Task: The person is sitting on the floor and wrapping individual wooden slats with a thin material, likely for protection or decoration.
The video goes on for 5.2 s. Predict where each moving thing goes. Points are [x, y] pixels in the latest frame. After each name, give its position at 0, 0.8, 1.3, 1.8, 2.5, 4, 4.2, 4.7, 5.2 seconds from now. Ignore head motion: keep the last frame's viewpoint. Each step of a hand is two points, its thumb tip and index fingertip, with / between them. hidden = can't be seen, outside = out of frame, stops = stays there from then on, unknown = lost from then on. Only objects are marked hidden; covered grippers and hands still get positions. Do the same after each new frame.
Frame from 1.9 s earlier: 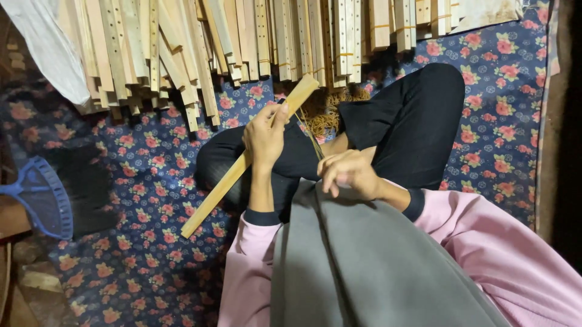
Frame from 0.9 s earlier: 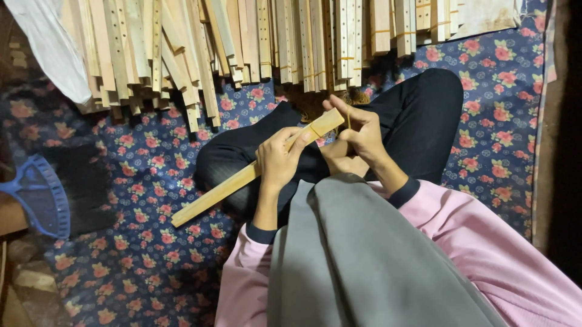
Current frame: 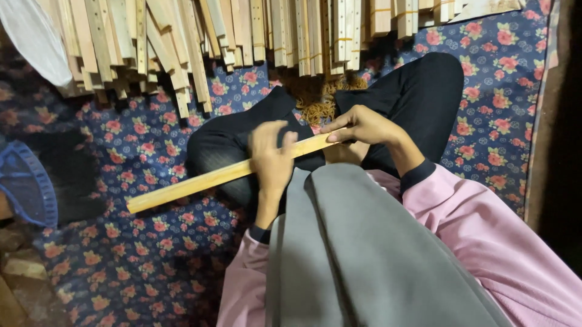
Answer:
yellowish wooden slat bundle: [241, 169] [218, 157] [235, 111] [269, 139] [267, 145] [262, 150] [263, 150] [263, 147] [269, 156]
yellow rubber band: hidden hidden hidden hidden hidden [357, 87] [340, 100] [327, 125] [344, 115]
left hand: [292, 132]/[287, 123] [160, 140]/[161, 152] [232, 26]/[214, 6] [289, 130]/[292, 99] [328, 107]/[317, 90] [324, 123]/[316, 107] [326, 125]/[318, 113] [319, 110]/[308, 106] [333, 131]/[326, 119]
right hand: [330, 142]/[323, 133] [331, 145]/[322, 135] [257, 195]/[239, 178] [353, 68]/[351, 49] [358, 79]/[347, 80] [349, 94]/[357, 65] [337, 111]/[339, 85] [335, 184]/[345, 184] [358, 118]/[354, 100]

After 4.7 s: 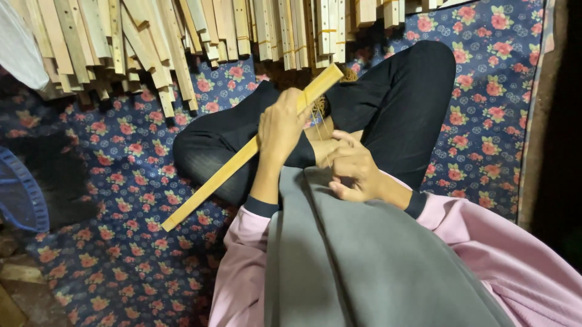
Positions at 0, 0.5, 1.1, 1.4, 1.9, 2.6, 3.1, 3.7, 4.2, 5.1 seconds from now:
yellowish wooden slat bundle: [252, 148] [260, 157] [256, 161] [252, 164] [252, 165] [266, 169] [386, 35] outside outside outside
yellow rubber band: hidden [163, 216] [155, 212] [149, 209] [153, 214] hidden hidden hidden hidden hidden
yellow rubber band: [317, 123] [336, 110] [343, 121] [340, 122] [340, 120] hidden hidden hidden hidden hidden
left hand: [310, 107]/[298, 102] [325, 127]/[318, 115] [325, 136]/[319, 124] [327, 138]/[320, 128] [327, 137]/[319, 126] [213, 209]/[173, 194] [308, 158]/[295, 144] [358, 31]/[347, 5] [339, 56]/[328, 37] [192, 60]/[192, 57]
right hand: [328, 184]/[338, 183] [351, 113]/[346, 94] [344, 112]/[343, 100] [340, 132]/[330, 116] [339, 127]/[338, 113] [349, 109]/[349, 98] [350, 40]/[355, 10] outside outside [212, 39]/[227, 27]

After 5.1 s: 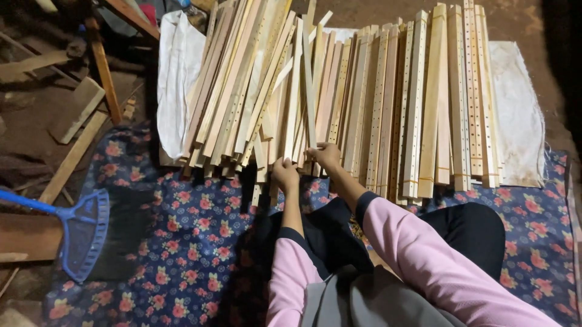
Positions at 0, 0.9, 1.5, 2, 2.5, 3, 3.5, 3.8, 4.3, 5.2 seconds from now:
pair of pale wooden slats: [294, 91] [304, 98] [313, 108] [319, 108] [318, 111] [320, 113] [321, 115] [322, 118] [321, 118] [317, 117]
long greyish wooden slat: [309, 84] [323, 91] [320, 89] [320, 89] [320, 89] [320, 89] [320, 89] [320, 89] [320, 89] [305, 82]
left hand: [287, 159]/[286, 157] [303, 165]/[297, 163] [309, 173]/[307, 166] [319, 170]/[316, 165] [315, 174]/[312, 163] [314, 170]/[314, 162] [322, 181]/[316, 166] [314, 175]/[316, 167] [321, 178]/[315, 168] [304, 172]/[314, 176]
right hand: [309, 150]/[319, 146] [311, 160]/[313, 153] [296, 146]/[300, 141] [324, 149]/[328, 140] [325, 153]/[331, 149] [322, 167]/[325, 161] [320, 176]/[321, 165] [323, 181]/[325, 169] [322, 184]/[321, 170] [305, 151]/[308, 150]

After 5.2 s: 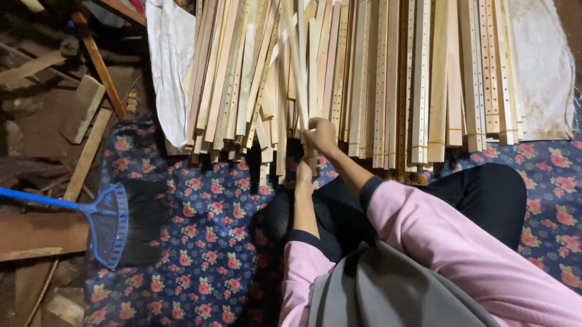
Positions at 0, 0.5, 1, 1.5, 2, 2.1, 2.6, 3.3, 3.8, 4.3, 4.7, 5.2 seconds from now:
pair of pale wooden slats: [313, 95] [308, 93] [307, 88] [285, 84] [286, 88] [286, 89] [289, 88] [334, 101] [341, 114] [337, 191] [334, 216] [342, 219]
long greyish wooden slat: [296, 59] [308, 71] [308, 71] [308, 71] [308, 71] [308, 71] [308, 71] [308, 71] [308, 71] [308, 71] hidden hidden
left hand: [305, 153]/[316, 157] [305, 153]/[309, 150] [301, 154]/[307, 152] [293, 151]/[303, 152] [295, 154]/[298, 151] [295, 154]/[298, 151] [298, 154]/[301, 150] [323, 154]/[325, 156] [337, 175]/[337, 174] [281, 288]/[289, 277] [356, 221]/[336, 195] [361, 219]/[352, 203]
right hand: [303, 131]/[306, 131] [315, 124]/[318, 121] [318, 128]/[319, 131] [310, 130]/[315, 125] [302, 132]/[309, 114] [305, 134]/[314, 110] [302, 130]/[319, 115] [332, 159]/[335, 154] [342, 151]/[343, 151] [368, 132]/[366, 119] [358, 172]/[366, 163] [410, 160]/[427, 138]

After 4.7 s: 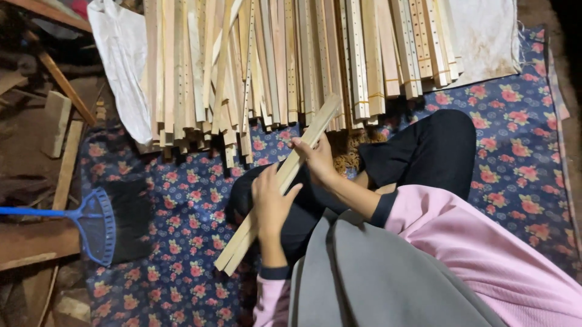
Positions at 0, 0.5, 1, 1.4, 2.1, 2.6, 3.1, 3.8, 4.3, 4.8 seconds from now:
pair of pale wooden slats: [279, 184] [283, 186] [286, 189] [284, 191] [277, 196] [284, 206] [282, 205] [279, 205] [280, 205] [283, 202]
left hand: [301, 186]/[277, 164] [303, 183]/[295, 170] [300, 187]/[293, 175] [300, 187]/[294, 177] [301, 190]/[297, 175] [302, 199]/[306, 188] [313, 189]/[308, 169] [312, 189]/[308, 169] [328, 176]/[315, 163] [342, 146]/[338, 155]
right hand: [294, 140]/[305, 129] [338, 119]/[355, 95] [349, 125]/[347, 105] [355, 126]/[349, 112] [352, 128]/[355, 115] [349, 143]/[348, 127] [347, 142]/[348, 129] [352, 133]/[350, 131] [353, 135]/[351, 136] [357, 133]/[351, 142]

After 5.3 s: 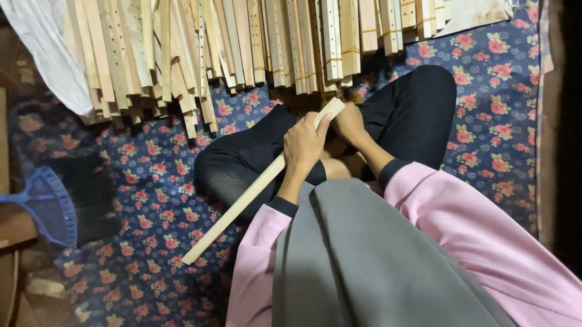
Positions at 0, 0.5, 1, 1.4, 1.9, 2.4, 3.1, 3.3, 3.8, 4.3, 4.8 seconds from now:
pair of pale wooden slats: [264, 181] [262, 181] [262, 183] [263, 178] [265, 177] [267, 183] [266, 192] [266, 195] [263, 206] [245, 214] [177, 116]
yellow rubber band: hidden [344, 108] [342, 119] [328, 120] [346, 126] [347, 126] [356, 143] [361, 147] [378, 156] hidden hidden
left hand: [328, 117]/[318, 121] [330, 120]/[318, 124] [335, 131]/[326, 135] [316, 114]/[318, 123] [331, 123]/[328, 124] [342, 131]/[334, 134] [343, 144]/[339, 135] [350, 146]/[345, 140] [369, 157]/[360, 151] [350, 161]/[346, 154] [237, 124]/[198, 137]
right hand: [333, 118]/[336, 114] [339, 107]/[338, 103] [346, 125]/[349, 95] [339, 151]/[337, 146] [365, 130]/[360, 107] [346, 129]/[353, 106] [362, 154]/[350, 135] [365, 160]/[354, 140] [380, 173]/[374, 153] [362, 173]/[370, 156] [288, 205]/[285, 182]

